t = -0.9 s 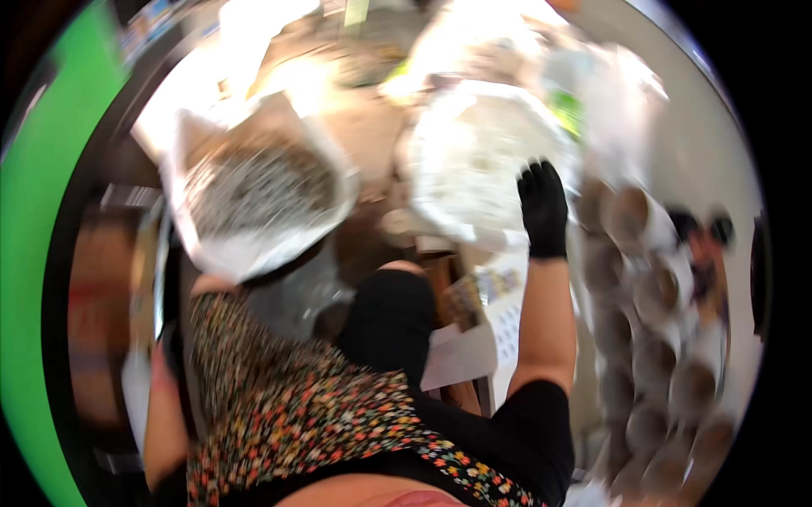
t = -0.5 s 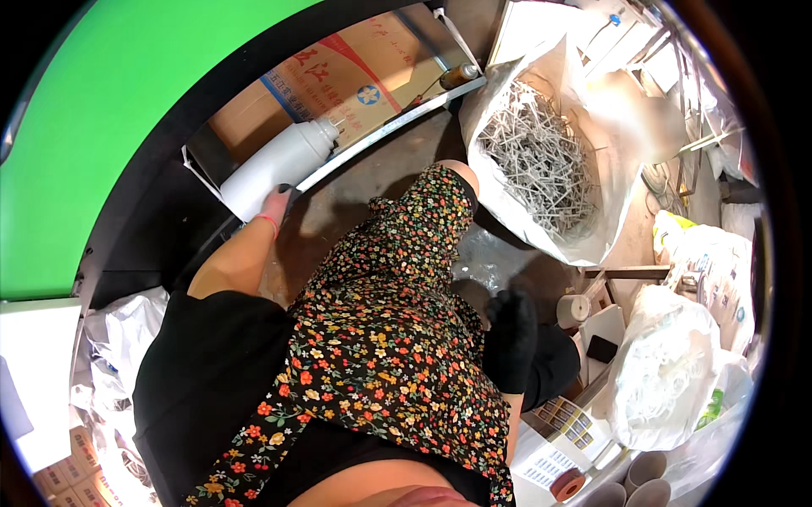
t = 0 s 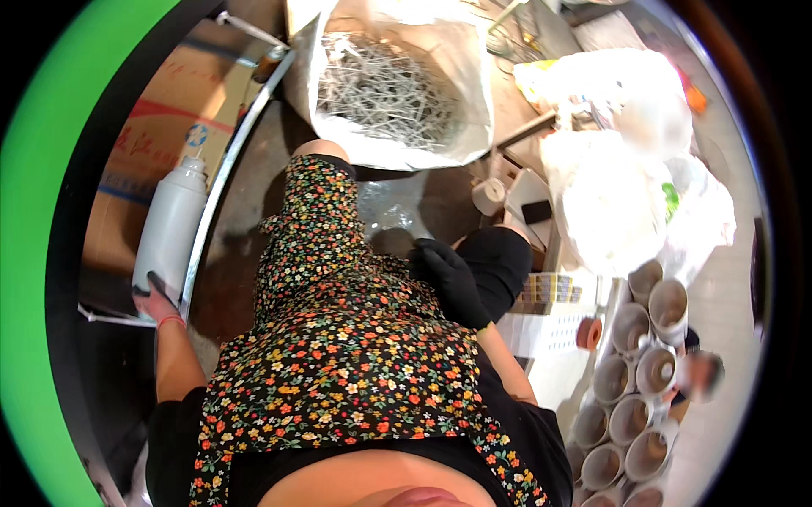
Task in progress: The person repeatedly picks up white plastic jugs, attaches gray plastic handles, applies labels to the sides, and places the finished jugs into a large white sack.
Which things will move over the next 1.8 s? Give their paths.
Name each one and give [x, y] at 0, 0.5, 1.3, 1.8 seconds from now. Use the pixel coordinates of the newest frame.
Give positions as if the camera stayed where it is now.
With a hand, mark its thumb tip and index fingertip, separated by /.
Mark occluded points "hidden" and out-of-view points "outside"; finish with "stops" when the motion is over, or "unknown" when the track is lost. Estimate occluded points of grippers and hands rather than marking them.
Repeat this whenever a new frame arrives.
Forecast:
white plastic jug: [171, 232] [177, 184] [476, 272] [482, 195]
left hand: [149, 275]/[133, 287] [163, 229]/[153, 206] [320, 199]/[354, 202] [315, 135]/[325, 106]
right hand: [429, 252]/[418, 245] [433, 248]/[422, 241] [559, 303]/[554, 288] [575, 255]/[579, 229]

